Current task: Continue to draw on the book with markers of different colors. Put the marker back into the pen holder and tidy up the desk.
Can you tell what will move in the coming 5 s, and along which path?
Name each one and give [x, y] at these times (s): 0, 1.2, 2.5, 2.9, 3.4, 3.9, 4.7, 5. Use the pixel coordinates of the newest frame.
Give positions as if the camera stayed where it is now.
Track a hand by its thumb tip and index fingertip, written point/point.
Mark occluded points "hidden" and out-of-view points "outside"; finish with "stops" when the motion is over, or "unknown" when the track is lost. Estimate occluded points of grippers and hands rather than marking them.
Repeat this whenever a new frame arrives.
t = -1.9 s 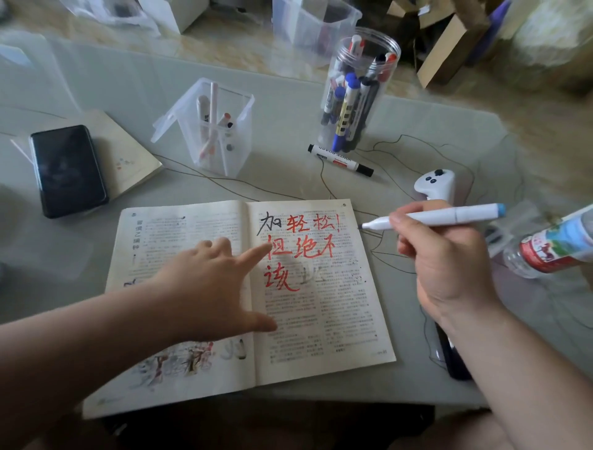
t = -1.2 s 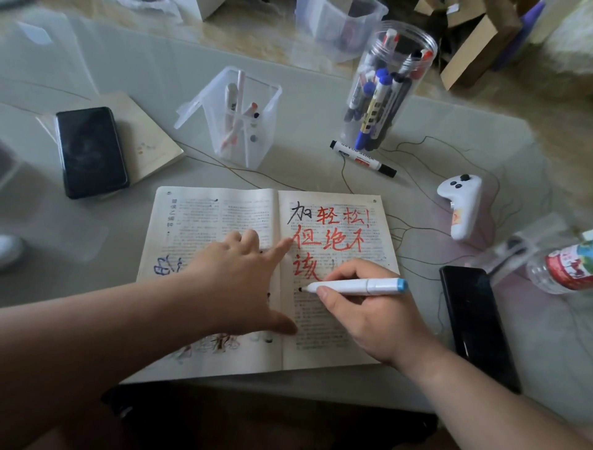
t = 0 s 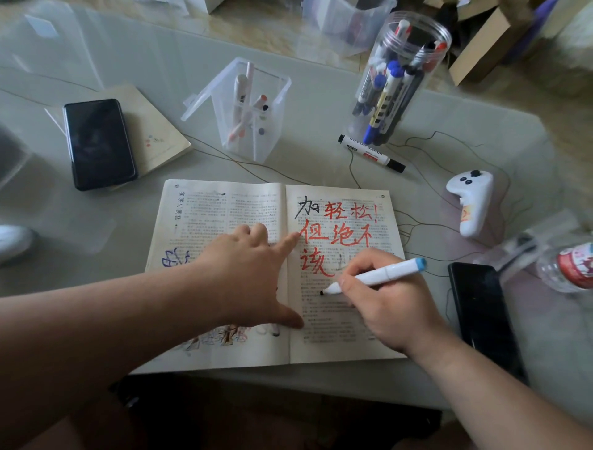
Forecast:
white marker with blue ends: [375, 276] [368, 293] [393, 267] [416, 241] [400, 251] [392, 250] [328, 281] [322, 280]
left hand: [311, 321]/[302, 218] [314, 320]/[303, 219] [315, 313]/[316, 217] [322, 282]/[326, 244] [330, 292]/[325, 272] [334, 264]/[327, 262] [323, 289]/[317, 290] [316, 266]/[316, 268]
right hand: [338, 273]/[346, 284] [327, 292]/[347, 301] [351, 274]/[368, 285] [377, 246]/[381, 245] [373, 263]/[376, 258] [368, 254]/[369, 260] [344, 259]/[341, 266] [336, 257]/[341, 268]

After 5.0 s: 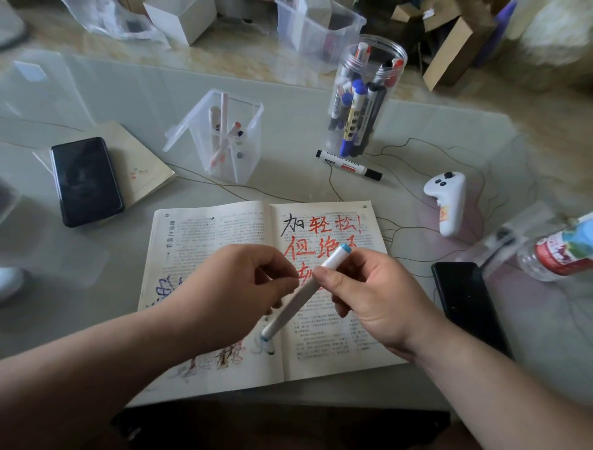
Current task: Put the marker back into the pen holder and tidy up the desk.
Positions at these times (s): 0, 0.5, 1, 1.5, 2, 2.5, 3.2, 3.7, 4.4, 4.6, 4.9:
white marker with blue ends: [306, 292] [406, 259] hidden hidden hidden hidden hidden hidden hidden hidden hidden
black-capped whiteboard marker: [348, 165] [348, 165] [348, 165] [348, 165] [348, 165] [348, 165] [348, 165] [346, 163] [416, 249] [388, 266] [375, 265]
left hand: [298, 279]/[298, 281] [410, 273]/[406, 273] unknown
right hand: [316, 269]/[323, 279] [408, 237]/[421, 252] unknown

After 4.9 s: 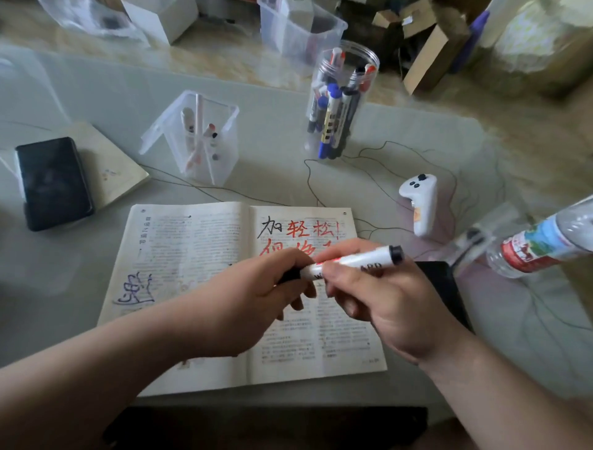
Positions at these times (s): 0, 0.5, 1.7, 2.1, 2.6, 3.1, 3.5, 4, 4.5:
black-capped whiteboard marker: [343, 264] [336, 267] [368, 266] [364, 274] [354, 281] [359, 278] [356, 283] [359, 291] [358, 293]
left hand: [306, 281]/[314, 290] [323, 283]/[310, 299] [292, 348]/[288, 249] [286, 331]/[276, 237] [291, 334]/[277, 238] stops
right hand: [328, 268]/[317, 271] [316, 274]/[310, 279] [341, 274]/[354, 278] [339, 283]/[346, 283] [328, 288]/[340, 291] [332, 284]/[351, 291] [329, 287]/[346, 293] [335, 297]/[355, 302] [330, 298]/[351, 305]

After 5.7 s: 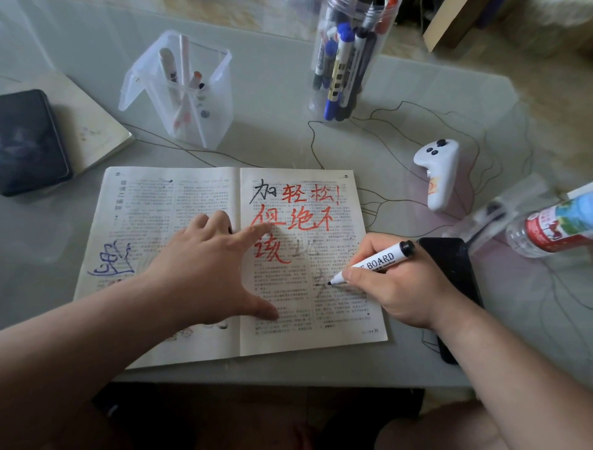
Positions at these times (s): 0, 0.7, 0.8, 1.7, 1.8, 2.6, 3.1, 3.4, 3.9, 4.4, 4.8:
black-capped whiteboard marker: [372, 264] [380, 261] [394, 253] [381, 266] [376, 268] [371, 272] [384, 261] [386, 265] [388, 257] [369, 225] [331, 236]
open book with red writing: [237, 262] [237, 262] [237, 262] [221, 262] stops
left hand: [288, 316]/[275, 211] [288, 315]/[275, 210] [289, 314]/[276, 209] [303, 330]/[298, 224] [303, 330]/[296, 223] [302, 328]/[294, 222] [303, 329]/[294, 222] [302, 329]/[293, 222] [305, 327]/[295, 221] [318, 300]/[317, 190] [310, 246]/[290, 237]
right hand: [343, 271]/[361, 277] [347, 268]/[370, 273] [359, 257]/[378, 265] [348, 271]/[363, 276] [345, 272]/[357, 276] [340, 277]/[352, 281] [355, 265]/[371, 274] [360, 273]/[380, 279] [353, 262]/[372, 270] [341, 224]/[330, 230] [311, 239]/[323, 241]

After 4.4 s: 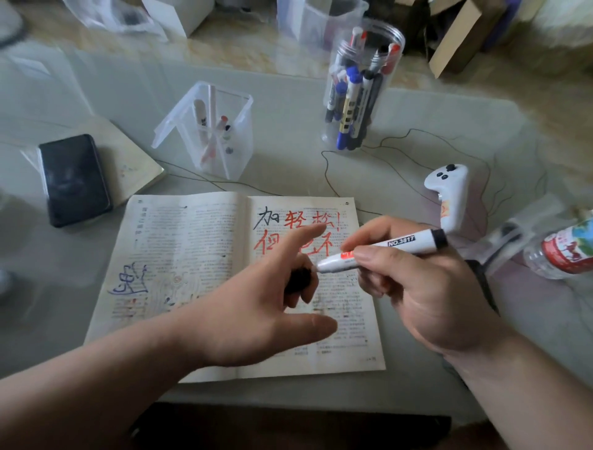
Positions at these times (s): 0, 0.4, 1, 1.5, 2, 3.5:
black-capped whiteboard marker: [382, 251] [347, 261] [326, 280] [321, 283] [318, 283] hidden
left hand: [336, 322]/[332, 218] [327, 271]/[309, 263] [295, 232]/[288, 267] [286, 219]/[293, 265] [280, 217]/[282, 253] unknown
right hand: [356, 250]/[346, 256] [328, 265]/[339, 266] [321, 270]/[337, 311] [323, 291]/[337, 298] [317, 294]/[333, 309] unknown

